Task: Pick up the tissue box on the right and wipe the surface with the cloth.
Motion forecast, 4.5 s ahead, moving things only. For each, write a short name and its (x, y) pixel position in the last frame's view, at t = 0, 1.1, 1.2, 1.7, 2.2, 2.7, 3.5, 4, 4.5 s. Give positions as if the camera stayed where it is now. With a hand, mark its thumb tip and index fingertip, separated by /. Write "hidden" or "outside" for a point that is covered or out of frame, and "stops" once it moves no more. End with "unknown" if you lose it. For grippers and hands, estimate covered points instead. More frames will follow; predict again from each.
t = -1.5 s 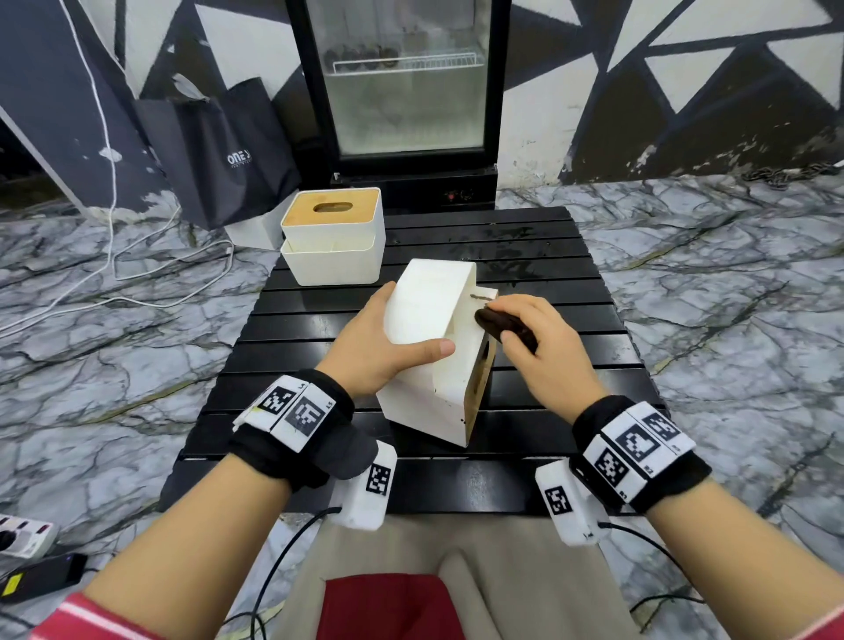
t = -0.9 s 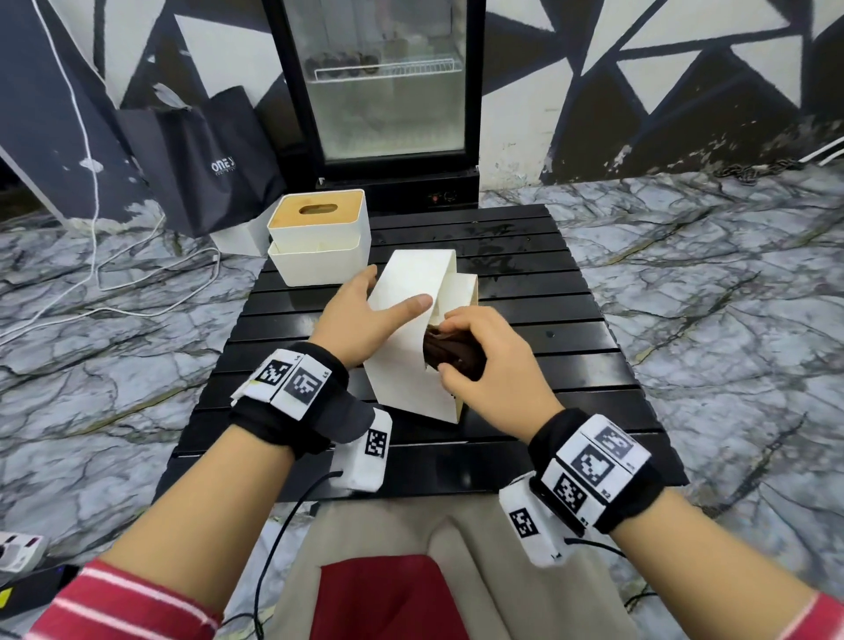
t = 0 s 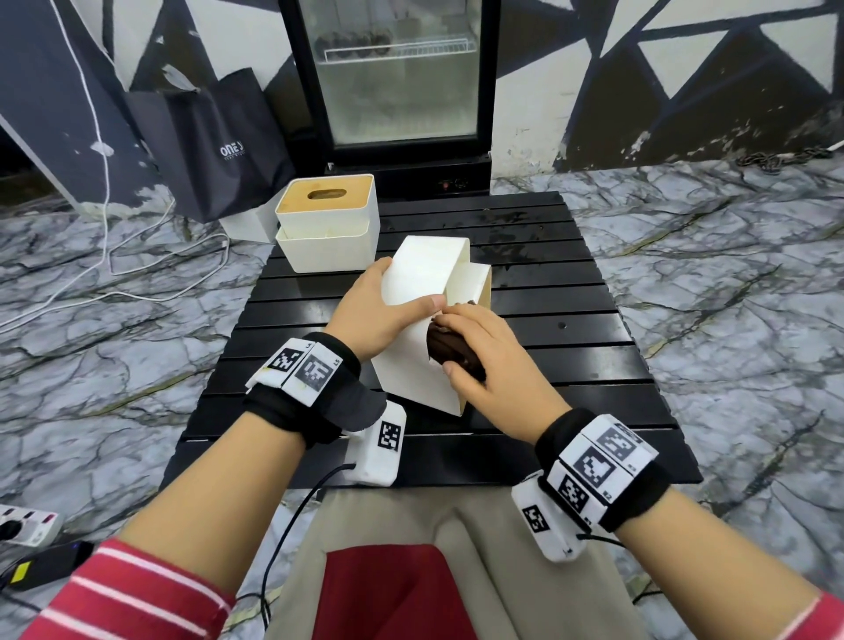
white tissue box with wooden lid: (429, 325) (433, 324) (433, 325) (435, 325) (433, 325) (415, 322) (407, 331) (393, 344) (393, 368)
dark brown cloth: (452, 346) (480, 272) (484, 269) (518, 323) (517, 365) (548, 354) (548, 354) hidden hidden
left hand: (451, 295)/(411, 263) (445, 297)/(401, 256) (446, 297)/(397, 257) (438, 293)/(393, 256) (440, 294)/(394, 258) (395, 265)/(400, 251) (374, 284)/(343, 270) (340, 354)/(327, 276) (337, 402)/(335, 312)
right hand: (446, 360)/(436, 319) (483, 280)/(471, 257) (487, 276)/(476, 254) (520, 331)/(515, 311) (515, 381)/(513, 351) (417, 328)/(405, 299) (423, 312)/(463, 254) (425, 358)/(468, 273) (436, 399)/(455, 314)

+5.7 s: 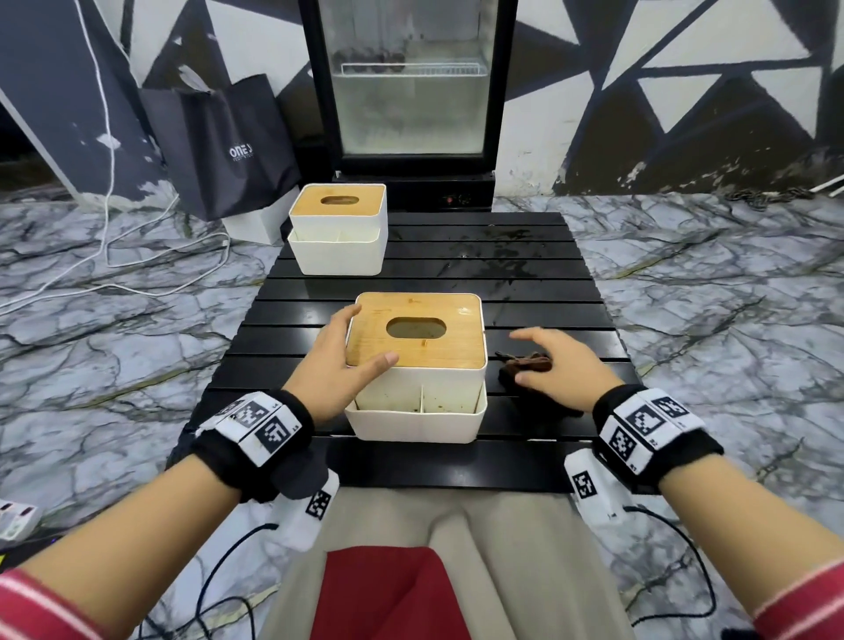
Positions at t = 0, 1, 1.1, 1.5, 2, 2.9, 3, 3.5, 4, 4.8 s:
white tissue box with wooden lid: (418, 364) (418, 363) (418, 363) (419, 363) (418, 364) (419, 365) (418, 365) (419, 366) (408, 351) (416, 337)
dark brown cloth: (525, 368) (528, 340) (509, 306) (463, 335) (460, 313) (461, 315) (460, 318) (460, 318) (465, 307) (469, 308)
left hand: (401, 353)/(360, 303) (411, 354)/(365, 300) (411, 351)/(366, 298) (418, 353)/(365, 296) (412, 354)/(364, 296) (411, 356)/(364, 297) (411, 356)/(364, 296) (411, 356)/(364, 297) (401, 351)/(353, 286) (421, 327)/(385, 288)
right hand: (515, 382)/(507, 342) (516, 350)/(508, 317) (498, 328)/(490, 289) (467, 348)/(443, 316) (465, 326)/(446, 297) (464, 326)/(447, 296) (464, 334)/(447, 303) (464, 329)/(445, 299) (473, 315)/(449, 293) (471, 316)/(449, 290)

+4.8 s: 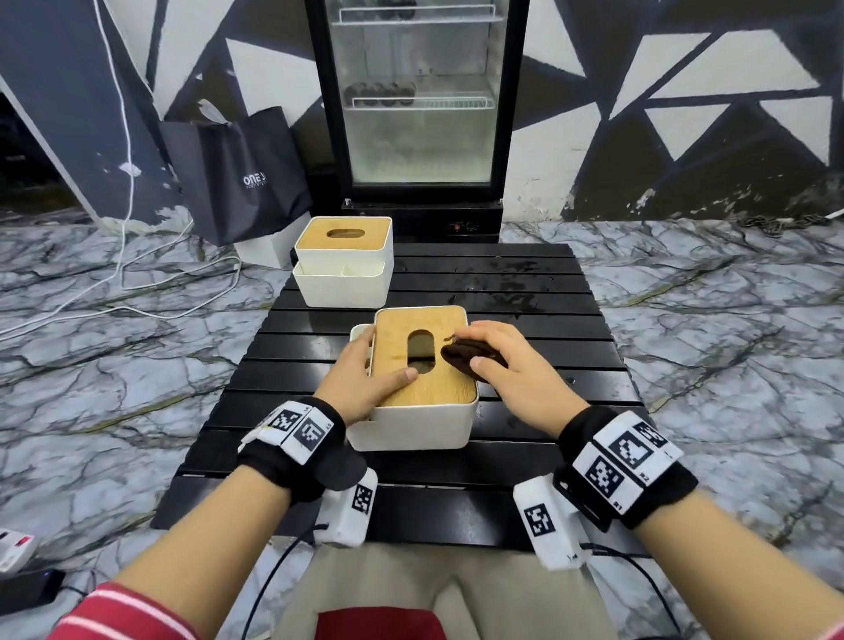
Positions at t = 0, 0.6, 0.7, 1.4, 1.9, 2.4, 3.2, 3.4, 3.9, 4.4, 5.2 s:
white tissue box with wooden lid: (417, 379) (424, 386) (423, 386) (424, 387) (423, 385) (421, 386) (432, 381) (431, 384) (434, 383) (434, 385) (434, 395)
dark brown cloth: (471, 355) (450, 381) (452, 364) (454, 374) (459, 338) (474, 344) (475, 377) (473, 387) (471, 355) (472, 354) (485, 391)
left hand: (422, 370)/(386, 326) (437, 371)/(411, 336) (436, 370)/(409, 336) (436, 373)/(409, 334) (435, 374)/(410, 333) (411, 417)/(384, 331) (413, 353)/(364, 327) (402, 351)/(369, 324) (402, 351)/(381, 323) (406, 352)/(386, 324) (402, 370)/(382, 319)
right hand: (473, 361)/(451, 333) (458, 385)/(434, 361) (460, 367)/(437, 347) (460, 382)/(437, 355) (462, 340)/(442, 322) (480, 345)/(457, 331) (477, 377)/(453, 354) (473, 395)/(450, 368) (474, 360)/(450, 339) (475, 357)/(452, 339) (478, 397)/(458, 366)

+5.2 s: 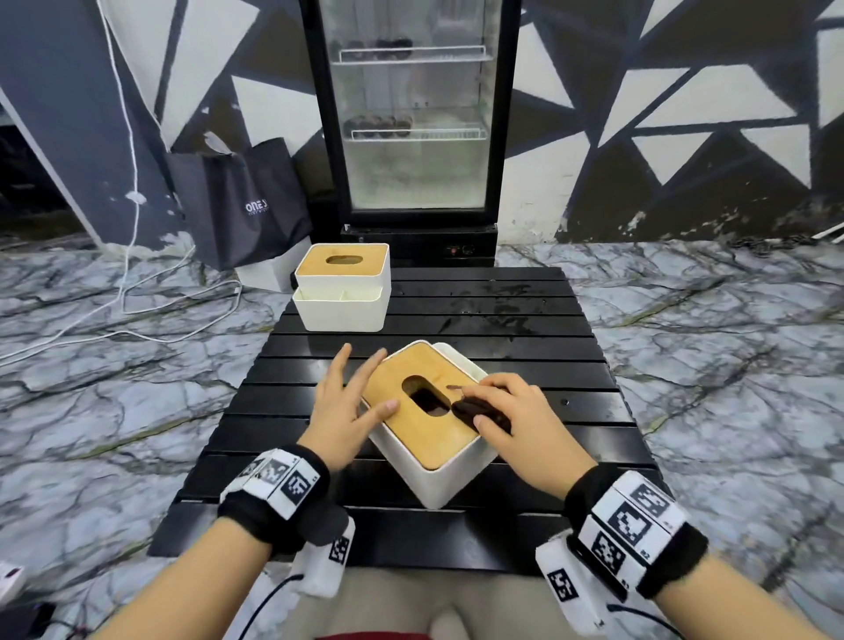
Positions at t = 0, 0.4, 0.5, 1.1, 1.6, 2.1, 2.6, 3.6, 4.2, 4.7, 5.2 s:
white tissue box with wooden lid: (430, 418) (423, 432) (423, 430) (419, 429) (420, 427) (418, 430) (420, 430) (414, 416) stops
dark brown cloth: (479, 413) (455, 423) (443, 412) (437, 398) (429, 445) (438, 399) (436, 409) (465, 396) (533, 417) (536, 468) (542, 468)
left hand: (399, 394)/(379, 344) (406, 394)/(370, 358) (408, 395)/(377, 355) (396, 388)/(374, 356) (395, 388)/(375, 359) (396, 388)/(371, 357) (397, 388)/(374, 358) (403, 426)/(376, 366) (385, 419)/(362, 374) (395, 448)/(359, 372) (373, 460)/(362, 391)
right hand: (472, 419)/(452, 389) (443, 425)/(424, 393) (433, 419)/(420, 385) (442, 409)/(415, 378) (433, 462)/(402, 428) (443, 414)/(416, 381) (442, 419)/(414, 389) (466, 408)/(441, 377) (535, 434)/(516, 404) (538, 494)/(522, 448) (469, 451)/(461, 387)

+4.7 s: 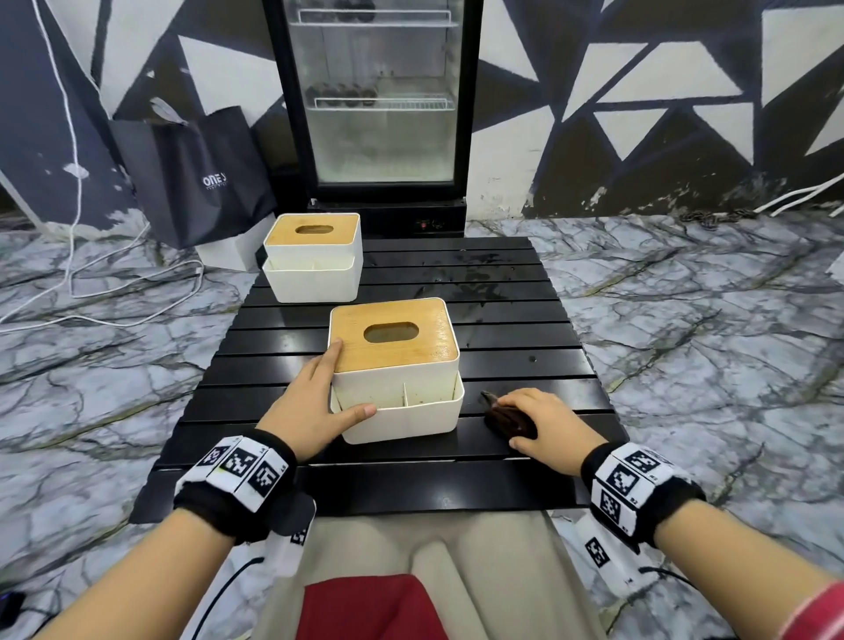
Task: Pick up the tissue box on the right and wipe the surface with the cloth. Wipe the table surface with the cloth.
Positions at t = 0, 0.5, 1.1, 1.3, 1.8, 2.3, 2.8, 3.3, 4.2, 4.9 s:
white tissue box with wooden lid: (396, 367) (393, 369) (447, 316) (462, 288) (466, 251) stops
dark brown cloth: (508, 421) (513, 421) (520, 421) (520, 421) (520, 421) (520, 421) (520, 421) (508, 411) (447, 400) (319, 387)
left hand: (374, 404)/(336, 335) (354, 417)/(340, 353) (410, 344)/(406, 300) (429, 311)/(425, 273) (435, 269)/(433, 237) (435, 270)/(433, 237) (421, 309)/(418, 270) (379, 402)/(357, 356) (350, 410)/(328, 361) (285, 435)/(248, 375)
right hand: (509, 441)/(495, 401) (446, 402)/(437, 343) (484, 343)/(486, 308) (497, 311)/(500, 281) (495, 270)/(499, 244) (498, 272)/(501, 246) (497, 294)/(490, 276) (490, 415)/(477, 390) (449, 396)/(425, 375) (304, 402)/(293, 368)

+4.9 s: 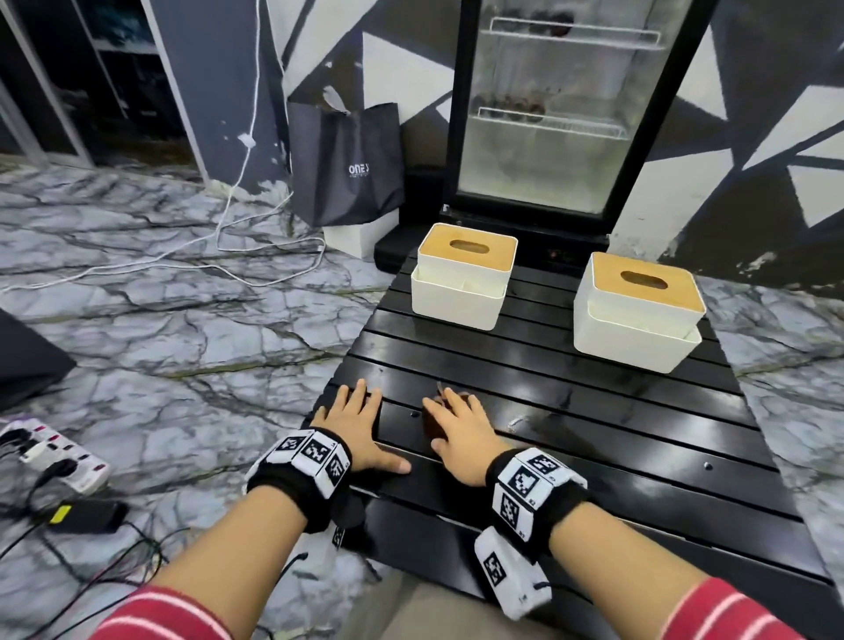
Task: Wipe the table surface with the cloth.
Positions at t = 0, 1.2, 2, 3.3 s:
dark brown cloth: (440, 417) (415, 411) (597, 442) (666, 468)
left hand: (407, 467)/(377, 386) (409, 468)/(379, 386) (599, 501)/(569, 412) (607, 510)/(576, 418)
right hand: (433, 436)/(426, 393) (421, 448)/(388, 417) (631, 470)/(602, 416) (689, 507)/(661, 451)

